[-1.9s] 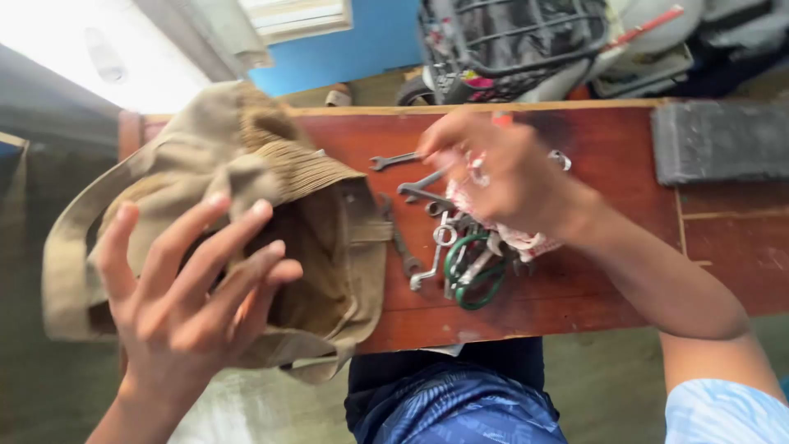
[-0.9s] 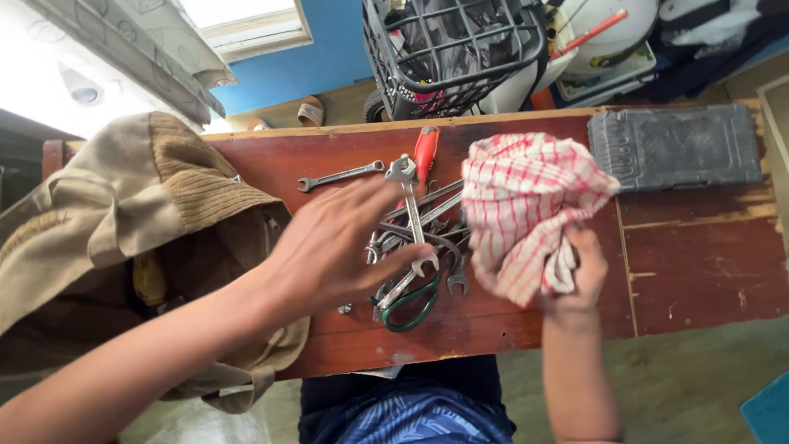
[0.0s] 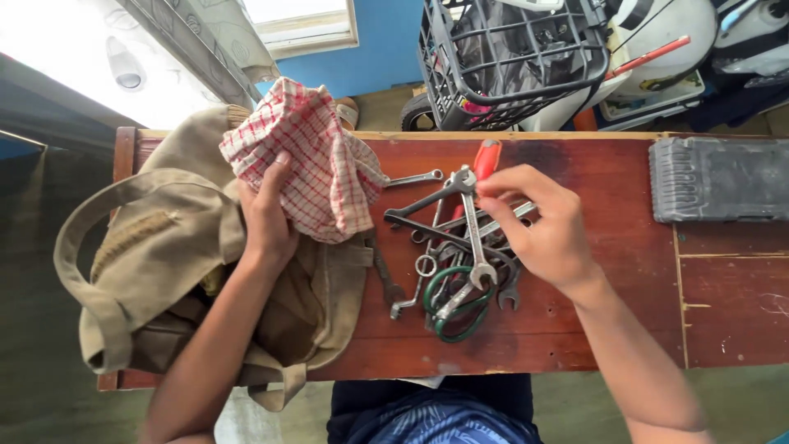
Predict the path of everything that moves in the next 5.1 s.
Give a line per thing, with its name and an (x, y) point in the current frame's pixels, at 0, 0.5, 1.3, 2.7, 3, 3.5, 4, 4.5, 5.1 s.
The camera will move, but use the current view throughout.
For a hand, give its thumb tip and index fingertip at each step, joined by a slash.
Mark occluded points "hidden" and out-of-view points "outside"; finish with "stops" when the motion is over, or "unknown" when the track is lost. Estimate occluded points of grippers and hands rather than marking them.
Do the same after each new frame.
red and white checked cloth: (308, 160) (295, 160) (323, 180) (488, 211) (480, 185) (476, 108) (507, 84) (513, 100) (532, 111)
dark steel combination wrench: (409, 179) (396, 180) hidden (550, 180) (550, 166) (512, 127) (521, 138) (509, 159) (507, 145)
left hand: (282, 149)/(280, 147) (264, 160)/(271, 148) (311, 204)/(329, 180) (475, 116)/(434, 166) (490, 127)/(459, 154) (462, 105)/(422, 128) (457, 126)/(468, 109) (492, 162)/(482, 115) (483, 151)/(477, 143)
right hand: (474, 200)/(476, 190) (418, 184)/(422, 175) (441, 216)/(437, 211) (536, 193)/(537, 167) (539, 183)/(545, 164) (520, 150)/(523, 125) (548, 152)/(528, 142) (533, 191)/(509, 194) (514, 185)/(501, 171)

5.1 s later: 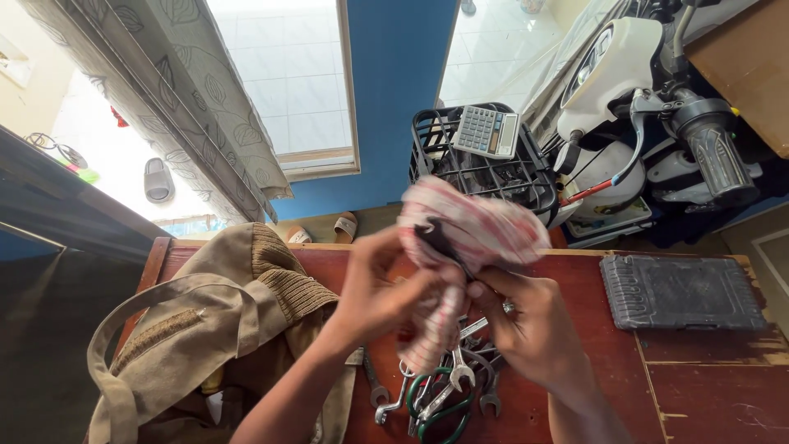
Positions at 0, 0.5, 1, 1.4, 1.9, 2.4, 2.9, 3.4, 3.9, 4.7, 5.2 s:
red and white checked cloth: (462, 247) (477, 258) (471, 290) (472, 291) (473, 298) (480, 313) (481, 300) (467, 282) (457, 282) (454, 266) (449, 257)
dark steel combination wrench: (461, 264) (458, 263) (501, 261) (509, 271) (514, 265) (522, 276) (523, 264) (590, 266) (558, 261) (538, 286) (528, 294)
left hand: (443, 268)/(439, 262) (460, 280)/(467, 266) (462, 298)/(451, 292) (462, 296)/(454, 288) (459, 293)/(468, 267) (468, 304)/(485, 271) (462, 291)/(478, 270) (453, 273)/(453, 271) (422, 241)/(481, 265) (457, 264)/(461, 261) (448, 266)/(440, 271)
right hand: (471, 294)/(463, 283) (464, 295)/(455, 266) (494, 283)/(509, 261) (539, 261)/(555, 249) (536, 260)/(551, 244) (536, 273)/(539, 261) (509, 265)/(523, 259) (579, 263)/(615, 258) (558, 259)/(590, 257) (499, 275)/(509, 269) (495, 280)/(498, 278)

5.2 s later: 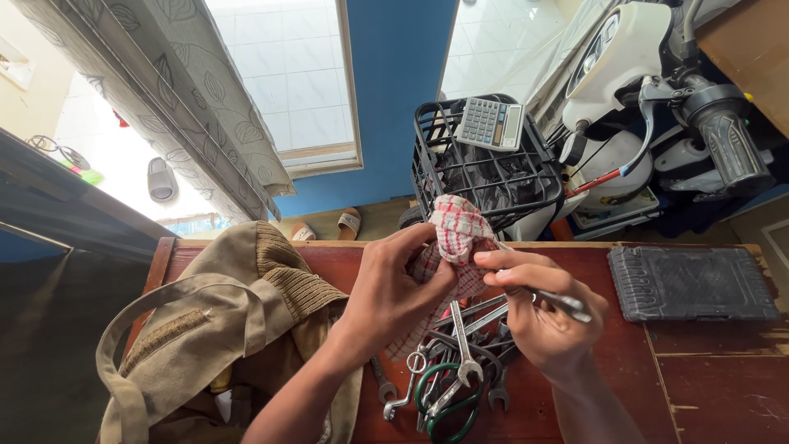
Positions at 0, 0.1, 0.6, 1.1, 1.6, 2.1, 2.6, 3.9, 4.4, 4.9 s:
red and white checked cloth: (451, 253) (458, 251) (458, 242) (432, 230) (428, 221) (465, 247) (457, 262) (456, 256) (475, 288) (450, 252)
dark steel combination wrench: (533, 290) (541, 289) (480, 250) (457, 260) (468, 281) (474, 250) (451, 228) (453, 214) (503, 254) (505, 244)
left hand: (451, 262)/(443, 267) (450, 252)/(457, 250) (448, 250)/(458, 223) (416, 227)/(420, 216) (398, 216)/(403, 192) (449, 254)/(455, 220) (448, 257)/(464, 239) (445, 240)/(451, 248) (478, 279)/(473, 268) (445, 259)/(440, 240)
right hand: (499, 275)/(501, 274) (498, 282)/(509, 273) (485, 268)/(481, 272) (464, 288)/(465, 267) (492, 287)/(481, 306) (478, 280)/(481, 300) (474, 299)/(464, 309) (491, 328)/(492, 309) (513, 250)/(515, 247) (552, 233)/(553, 233)

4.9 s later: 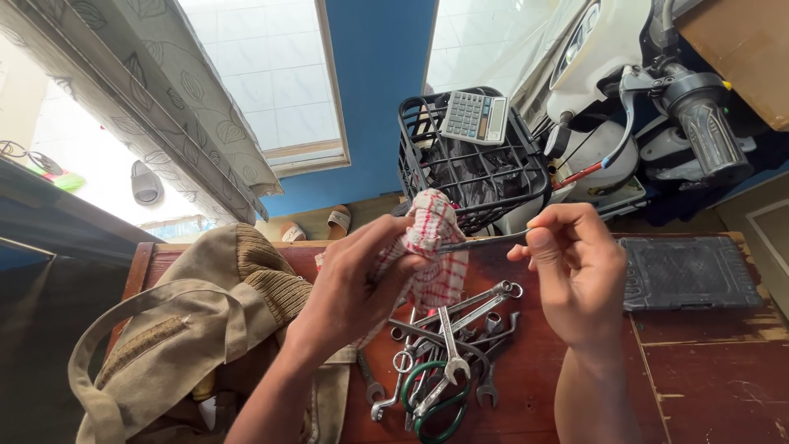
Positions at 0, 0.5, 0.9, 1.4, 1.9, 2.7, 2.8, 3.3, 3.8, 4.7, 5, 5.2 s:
red and white checked cloth: (429, 253) (402, 251) (415, 273) (402, 280) (393, 241) (411, 270) (405, 269) (411, 274) (392, 278) (423, 274) stops
dark steel combination wrench: (487, 242) (430, 285) (467, 255) (478, 243) (445, 259) (467, 263) (487, 255) (478, 252) (485, 262) (467, 254) (449, 257) (451, 258)
left hand: (423, 260)/(418, 240) (377, 243)/(386, 233) (409, 247)/(408, 244) (388, 236)/(386, 266) (385, 231)/(389, 217) (401, 251)/(410, 242) (396, 243)/(409, 231) (400, 255)/(415, 219) (382, 252)/(411, 227) (418, 248)/(425, 227) (418, 242)/(421, 219) (428, 248)/(429, 235)
right hand: (533, 229)/(534, 229) (437, 311)/(430, 304) (510, 256)/(489, 269) (524, 247)/(503, 234) (460, 293)/(456, 261) (498, 278)/(471, 276) (524, 267)/(497, 266) (502, 259)/(496, 259) (503, 272)/(499, 268) (482, 279)/(465, 287) (455, 278)/(437, 280) (452, 281)/(446, 295)

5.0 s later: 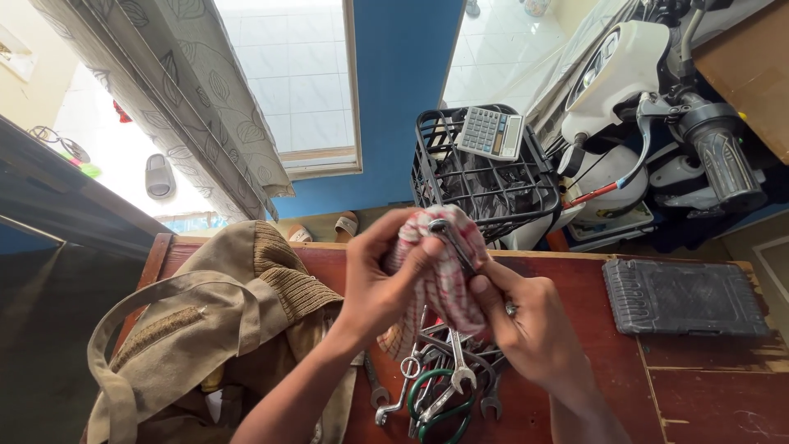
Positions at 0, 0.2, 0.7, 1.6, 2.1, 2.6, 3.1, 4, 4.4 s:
red and white checked cloth: (441, 271) (444, 274) (453, 296) (421, 326) (389, 282) (394, 249) stops
dark steel combination wrench: (469, 263) (470, 264) (458, 251) (492, 288) (428, 227) (428, 203) (425, 205) stops
left hand: (442, 246)/(444, 224) (451, 252)/(451, 240) (462, 270)/(468, 265) (475, 310)/(462, 303) (425, 252)/(395, 269) (421, 220)/(420, 228) (422, 220)/(408, 235) stops
right hand: (474, 283)/(455, 285) (470, 286)/(462, 300) (468, 297)/(455, 296) (497, 280)/(487, 287) (510, 188)/(504, 186) (485, 166)/(488, 146) (479, 161)/(486, 148) (485, 162)/(481, 131) (472, 159)/(480, 128)

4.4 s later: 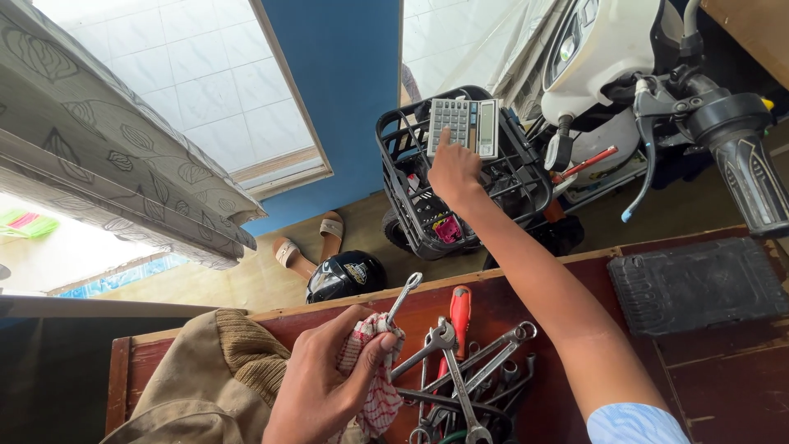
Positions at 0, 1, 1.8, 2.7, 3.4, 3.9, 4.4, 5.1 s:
red and white checked cloth: (372, 368) (372, 366) (371, 364) (371, 374) outside outside outside outside
dark steel combination wrench: (396, 307) (395, 305) (394, 305) (391, 307) (394, 390) outside outside outside
left hand: (393, 334)/(381, 350) (392, 331)/(382, 346) (390, 331)/(379, 347) (386, 335)/(370, 357) outside/(406, 415) outside outside outside
right hand: (445, 163)/(448, 126) (439, 162)/(453, 129) (438, 157)/(453, 125) (436, 172)/(439, 156) outside/(391, 424) outside outside outside

